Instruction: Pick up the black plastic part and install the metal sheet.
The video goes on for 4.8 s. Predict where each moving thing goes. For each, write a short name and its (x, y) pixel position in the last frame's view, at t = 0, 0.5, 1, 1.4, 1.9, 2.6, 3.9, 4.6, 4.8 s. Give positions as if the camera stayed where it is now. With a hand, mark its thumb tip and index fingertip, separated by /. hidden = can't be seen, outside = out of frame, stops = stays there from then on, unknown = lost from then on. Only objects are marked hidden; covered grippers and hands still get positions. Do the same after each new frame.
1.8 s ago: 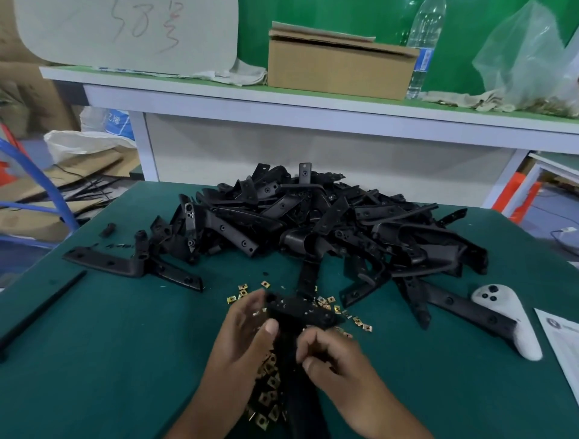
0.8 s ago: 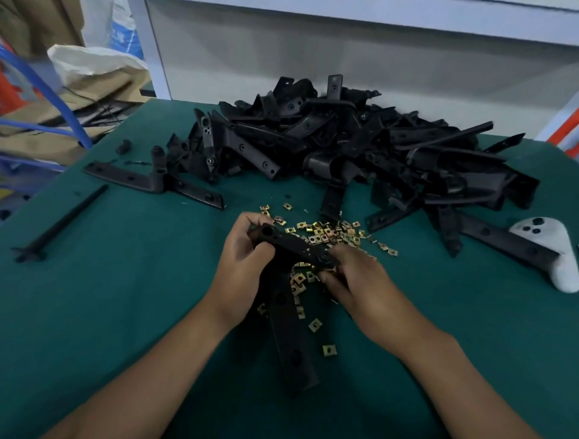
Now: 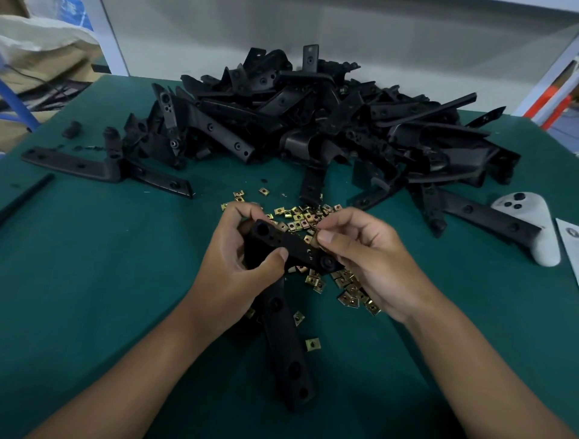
black plastic bracket: (278, 306) (277, 308) (280, 307) (283, 306) (289, 302) (289, 295) (301, 309) (298, 308) (298, 303)
small brass metal clip: (316, 237) (314, 239) (316, 240) (322, 243) (329, 242) (321, 239) (350, 285) (348, 282) (345, 274)
left hand: (286, 250)/(270, 229) (289, 251)/(270, 231) (290, 252)/(269, 230) (294, 252)/(279, 230) (297, 245)/(287, 222) (288, 242)/(274, 217) (309, 258)/(319, 237) (309, 257)/(316, 236) (307, 252)/(311, 231)
right hand: (319, 235)/(317, 227) (319, 241)/(315, 236) (321, 240)/(311, 236) (328, 243)/(321, 239) (338, 241)/(331, 240) (346, 238)/(323, 232) (331, 239)/(332, 234) (328, 244)/(330, 246) (334, 233)/(322, 238)

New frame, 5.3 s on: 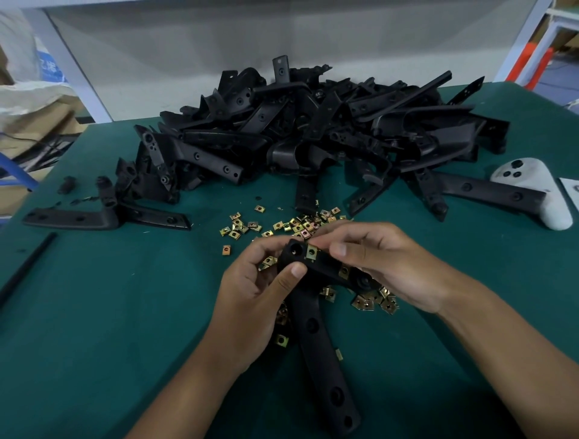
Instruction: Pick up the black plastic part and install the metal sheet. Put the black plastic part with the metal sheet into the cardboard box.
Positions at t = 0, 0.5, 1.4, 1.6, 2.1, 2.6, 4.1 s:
black plastic bracket: (310, 314) (316, 301) outside outside hidden hidden hidden
black plastic bracket: (370, 190) (370, 190) (370, 190) (370, 190) (370, 190) (370, 190) (264, 270)
small brass metal clip: (345, 271) (335, 245) outside hidden hidden hidden hidden
small brass metal clip: (311, 253) (299, 241) outside outside hidden hidden hidden
left hand: (300, 264)/(301, 243) (290, 253)/(288, 236) outside outside outside (237, 236)/(251, 247) (230, 221)/(224, 208)
right hand: (327, 249)/(309, 247) (317, 274)/(306, 232) outside unknown

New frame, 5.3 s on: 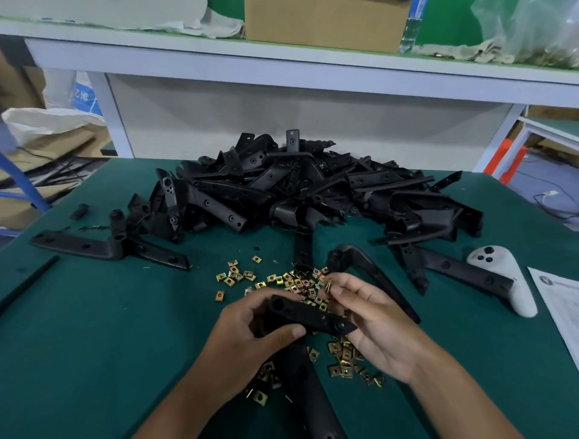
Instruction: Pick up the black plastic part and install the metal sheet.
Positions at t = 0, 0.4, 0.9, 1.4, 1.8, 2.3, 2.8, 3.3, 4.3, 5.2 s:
small brass metal clip: (327, 286) (324, 293) (323, 293) (325, 290) (329, 290) (332, 291) (322, 293) (322, 299) (313, 306) (311, 312)
left hand: (303, 326)/(301, 300) (303, 323)/(301, 300) (302, 327)/(303, 298) (304, 333)/(294, 307) (308, 331)/(295, 304) (307, 330)/(294, 302) (306, 328)/(293, 302) (306, 332)/(293, 304) (313, 338)/(306, 297) (311, 339)/(297, 309)
right hand: (331, 290)/(318, 283) (325, 293)/(310, 280) (327, 291)/(312, 284) (328, 288)/(319, 294) (330, 286)/(323, 291) (326, 294)/(308, 293) (321, 296)/(312, 288) (322, 306)/(318, 295) (312, 294)/(311, 310) (313, 311)/(306, 309)

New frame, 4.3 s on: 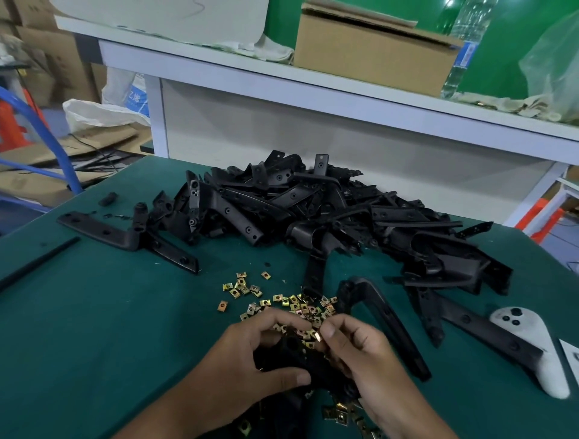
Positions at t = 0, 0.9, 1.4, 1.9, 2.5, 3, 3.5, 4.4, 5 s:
black plastic bracket: (289, 400) (296, 409) (297, 411) (297, 413) (289, 410) (279, 388) (278, 387) (277, 390) (276, 399)
small brass metal clip: (318, 336) (314, 341) (315, 343) (316, 346) (311, 357) (296, 328) (293, 329) (288, 319) (286, 325)
small brass metal clip: hidden hidden hidden hidden hidden (332, 327) (339, 321) (324, 326) (317, 337)
left hand: (313, 371)/(312, 324) (310, 371)/(300, 336) (311, 369)/(301, 336) (310, 370)/(302, 342) (310, 365)/(301, 339) (303, 343)/(300, 321) (295, 336)/(299, 329) (291, 330)/(294, 312) (306, 364)/(292, 322)
right hand: (318, 322)/(315, 339) (317, 340)/(310, 337) (319, 339)/(310, 337) (325, 340)/(312, 341) (320, 346)/(308, 342) (336, 329)/(323, 309) (343, 320)/(330, 307) (328, 324)/(322, 317) (321, 335)/(314, 330)

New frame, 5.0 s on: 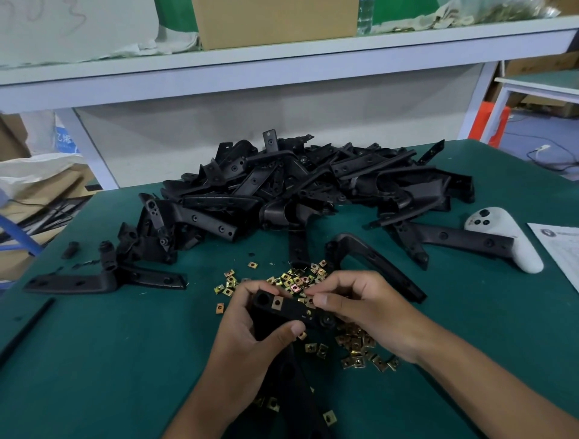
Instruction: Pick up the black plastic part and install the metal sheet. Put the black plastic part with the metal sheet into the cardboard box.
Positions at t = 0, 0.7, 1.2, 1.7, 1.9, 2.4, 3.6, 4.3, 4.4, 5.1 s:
black plastic bracket: (289, 369) (296, 357) (485, 386) hidden hidden hidden hidden hidden hidden hidden
black plastic bracket: (373, 258) (373, 258) (373, 258) (373, 258) (373, 258) (373, 258) (314, 352) (325, 367) (326, 367) (330, 371)
small brass metal clip: (278, 302) (269, 291) (416, 314) hidden hidden hidden hidden hidden hidden hidden
small brass metal clip: (310, 301) (300, 293) (473, 310) hidden hidden hidden hidden hidden hidden hidden
small brass metal clip: hidden hidden hidden hidden hidden hidden hidden (325, 284) (324, 286) (313, 306)
left hand: (306, 329)/(283, 297) (281, 300)/(272, 287) (413, 334)/(407, 300) unknown
right hand: (314, 298)/(306, 297) (306, 307)/(299, 283) (500, 331)/(487, 290) unknown

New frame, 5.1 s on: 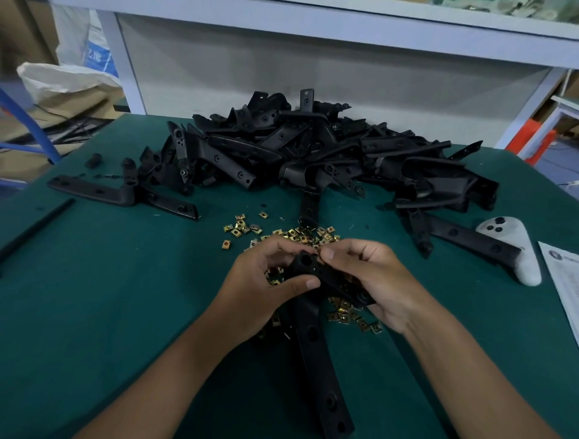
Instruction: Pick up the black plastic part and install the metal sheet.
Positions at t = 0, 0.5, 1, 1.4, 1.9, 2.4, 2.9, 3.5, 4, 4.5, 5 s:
black plastic bracket: (312, 326) (313, 325) (313, 321) (310, 315) (285, 308) (281, 322) (280, 323) (284, 322) (286, 323) (292, 312) (489, 403)
small brass metal clip: (318, 256) (319, 258) (313, 261) (301, 248) (287, 240) (292, 251) (288, 250) (290, 250) (290, 250) (285, 240) (568, 381)
small brass metal clip: hidden hidden hidden hidden (340, 236) (328, 245) (322, 251) (324, 252) (321, 256) (315, 248) outside
left hand: (321, 277)/(315, 251) (320, 278)/(311, 256) (317, 272)/(309, 246) (302, 256)/(309, 246) (291, 248)/(294, 237) (322, 284)/(303, 247) (315, 278)/(298, 255) (317, 279)/(298, 254) (316, 280)/(297, 253) (301, 256)/(296, 241) (554, 410)/(560, 376)
right hand: (322, 251)/(315, 251) (321, 252)/(322, 261) (334, 235)/(312, 249) (342, 259)/(331, 232) (345, 235)/(334, 240) (329, 248)/(319, 246) (325, 251)/(318, 246) (328, 243)/(319, 246) (325, 249)/(318, 251) (314, 261)/(311, 242) outside

